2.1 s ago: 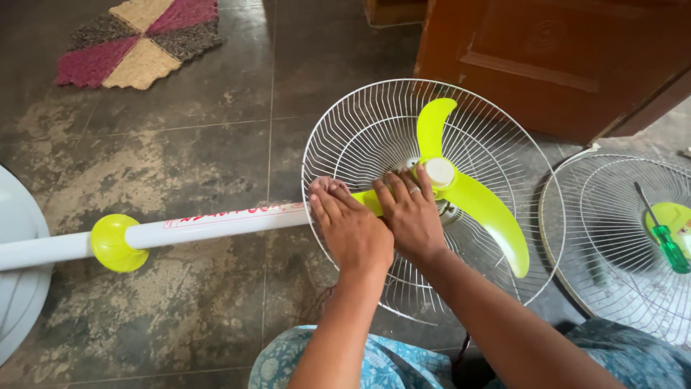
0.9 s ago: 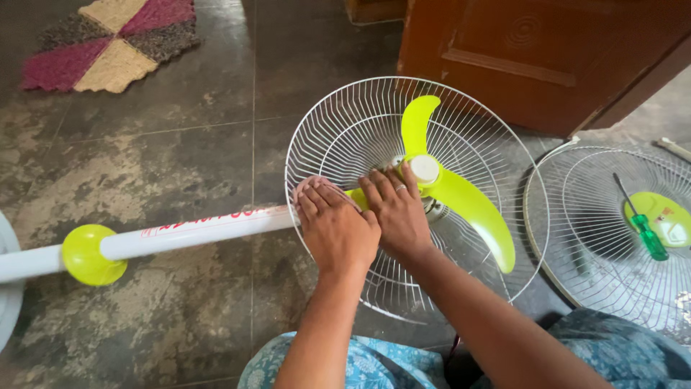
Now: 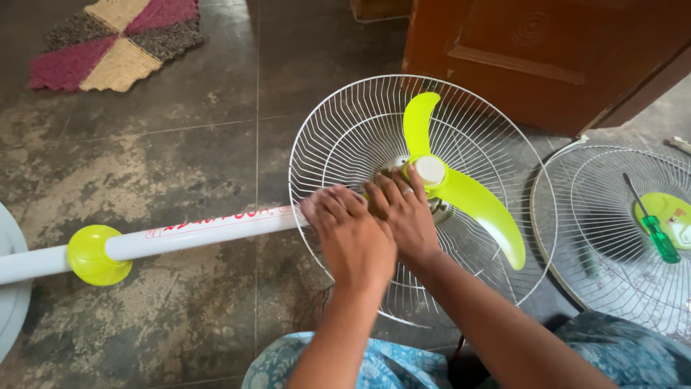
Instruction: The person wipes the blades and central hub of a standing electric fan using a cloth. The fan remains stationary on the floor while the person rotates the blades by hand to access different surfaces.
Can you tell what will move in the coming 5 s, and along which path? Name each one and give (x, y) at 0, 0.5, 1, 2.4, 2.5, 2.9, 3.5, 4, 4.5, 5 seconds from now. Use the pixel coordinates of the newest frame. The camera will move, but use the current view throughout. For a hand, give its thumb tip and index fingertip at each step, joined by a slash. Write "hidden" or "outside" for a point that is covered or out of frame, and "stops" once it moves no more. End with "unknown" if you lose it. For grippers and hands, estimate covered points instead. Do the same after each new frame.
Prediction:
small brownish-pink cloth: (322, 200) (367, 197) (485, 179) (508, 200) (525, 216) (489, 202) (470, 193) (436, 166) (440, 155) (436, 155)
left hand: (379, 218)/(330, 182) (373, 209)/(350, 180) (366, 198)/(364, 196) (419, 221)/(376, 188) (419, 221)/(377, 187) (418, 222)/(379, 186) (418, 220)/(377, 188) (414, 213)/(390, 195) (417, 219)/(389, 189) (417, 220)/(383, 210)
right hand: (372, 212)/(367, 180) (376, 229)/(377, 168) (499, 174)/(488, 170) (489, 228)/(511, 193) (500, 234)/(531, 200) (466, 234)/(466, 192) (432, 224)/(480, 174) (437, 161)/(437, 149) (415, 178)/(429, 164) (406, 185)/(406, 158)

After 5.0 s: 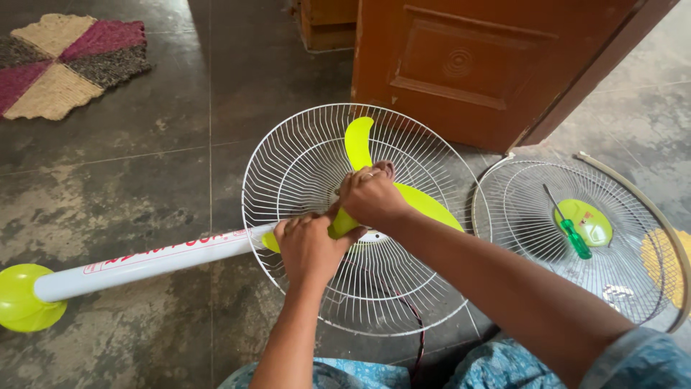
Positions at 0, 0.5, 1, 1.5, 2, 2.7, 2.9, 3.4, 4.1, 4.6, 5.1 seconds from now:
small brownish-pink cloth: (381, 171) (406, 228) (369, 175) (375, 185) (370, 183) (359, 234) (398, 220) (408, 228) (444, 239) (456, 216) (463, 203)
lime-green three-blade fan rotor: (367, 192) (375, 188) (369, 190) (378, 193) (373, 194) (382, 189) (379, 190) (382, 192) (394, 182) (373, 199) (369, 198)
left hand: (366, 232)/(335, 224) (364, 231)/(338, 200) (368, 230)/(341, 208) (367, 234)/(342, 204) (367, 235)/(341, 211) (352, 237)/(342, 203) (363, 235)/(343, 206) (368, 235)/(343, 205) (435, 200)/(432, 196) (462, 226)/(465, 216) (458, 220)/(461, 198)
right hand: (356, 200)/(354, 174) (406, 228)/(400, 217) (345, 188)/(361, 170) (352, 196)/(379, 193) (349, 193)/(374, 189) (369, 244)/(356, 213) (445, 175)/(442, 161) (413, 237)/(406, 198) (458, 219)/(459, 196) (446, 223)/(455, 209) (441, 222)/(455, 211)

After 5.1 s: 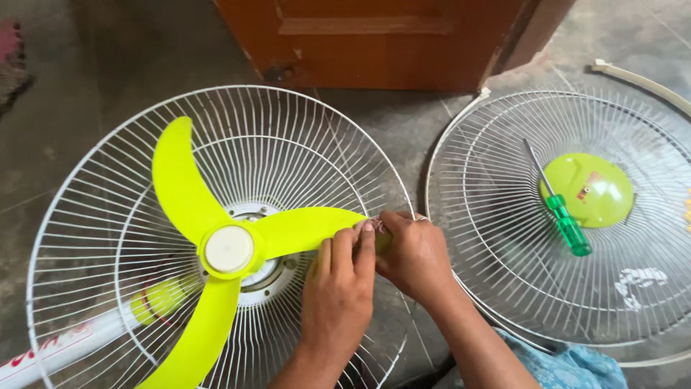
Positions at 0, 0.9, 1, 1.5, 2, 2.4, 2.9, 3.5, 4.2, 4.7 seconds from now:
small brownish-pink cloth: (371, 230) (345, 216) (350, 214) (330, 208) (365, 202) (365, 197) (360, 209) (371, 201) (382, 201) (381, 198)
left hand: (367, 258)/(367, 224) (341, 255)/(342, 218) (341, 259)/(345, 222) (332, 253)/(327, 217) (372, 203)/(369, 198) (355, 206)/(370, 193) (362, 191)/(347, 188) (368, 193)/(364, 189) (380, 194)/(365, 202) (386, 219)/(378, 205)
right hand: (361, 250)/(381, 229) (358, 243)/(387, 226) (359, 243)/(388, 226) (363, 244)/(384, 220) (365, 245)/(375, 208) (370, 246)/(378, 208) (368, 246)/(379, 213) (370, 247)/(377, 210) (370, 246)/(382, 215) (374, 234)/(381, 211)

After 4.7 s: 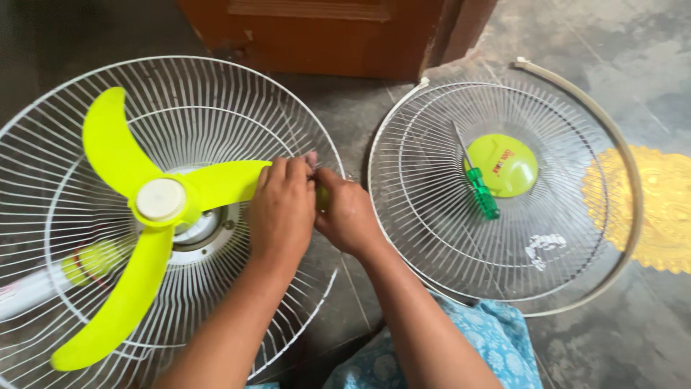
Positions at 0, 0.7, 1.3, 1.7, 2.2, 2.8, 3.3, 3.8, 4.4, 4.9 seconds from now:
small brownish-pink cloth: (309, 162) (307, 175) (291, 182) (302, 189) (309, 181) (271, 208) (218, 222) (250, 148) (274, 158) (237, 165)
lime-green three-blade fan rotor: (161, 200) (149, 188) (150, 187) (149, 190) (151, 192) (156, 187) (152, 187) (163, 189) (151, 197) (152, 198)
left hand: (314, 182)/(306, 168) (306, 181)/(298, 181) (288, 165)/(284, 167) (297, 194)/(298, 184) (310, 201)/(308, 186) (262, 218)/(268, 181) (206, 213)/(209, 195) (211, 200)/(198, 170) (193, 186)/(191, 160) (191, 184)/(189, 159)
right hand: (305, 197)/(312, 177) (309, 208)/(316, 183) (311, 213)/(319, 172) (310, 209)/(316, 169) (313, 201)/(312, 164) (314, 205)/(320, 175) (219, 235)/(211, 194) (254, 181)/(240, 155) (271, 214)/(268, 155) (255, 223)/(226, 165)

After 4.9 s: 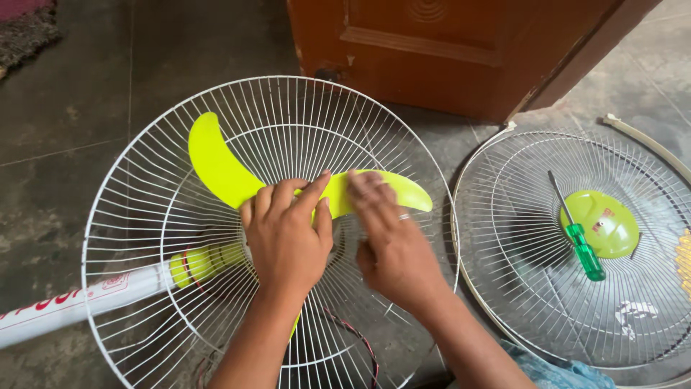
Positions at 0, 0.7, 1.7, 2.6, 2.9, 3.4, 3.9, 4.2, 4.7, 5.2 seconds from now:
small brownish-pink cloth: (367, 186) (416, 199) (405, 220) (400, 219) (382, 208) (370, 221) (381, 217) (402, 211) (403, 215) (399, 193)
right hand: (374, 245)/(359, 185) (401, 214)/(422, 175) (416, 215)/(424, 198) (418, 209)/(411, 194) (379, 215)/(376, 191) (354, 249)/(347, 201) (355, 262)/(358, 197) (383, 234)/(417, 179) (412, 222)/(425, 180) (388, 212)/(392, 189)

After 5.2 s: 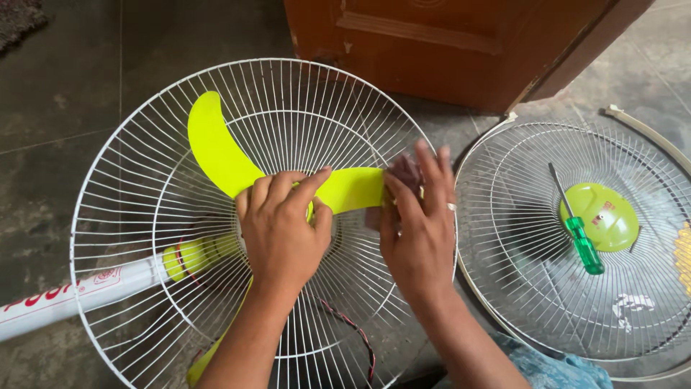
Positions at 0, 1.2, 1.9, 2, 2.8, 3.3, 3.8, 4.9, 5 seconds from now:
small brownish-pink cloth: (395, 186) (379, 197) (373, 195) (361, 199) (413, 215) (405, 210) (406, 202) (391, 192) (390, 191)
right hand: (385, 206)/(389, 182) (375, 217)/(379, 195) (362, 223)/(370, 191) (353, 231)/(356, 195) (386, 249)/(435, 209) (422, 209)/(427, 188) (427, 190)/(426, 182) (387, 201)/(395, 152) (405, 194)/(409, 153)

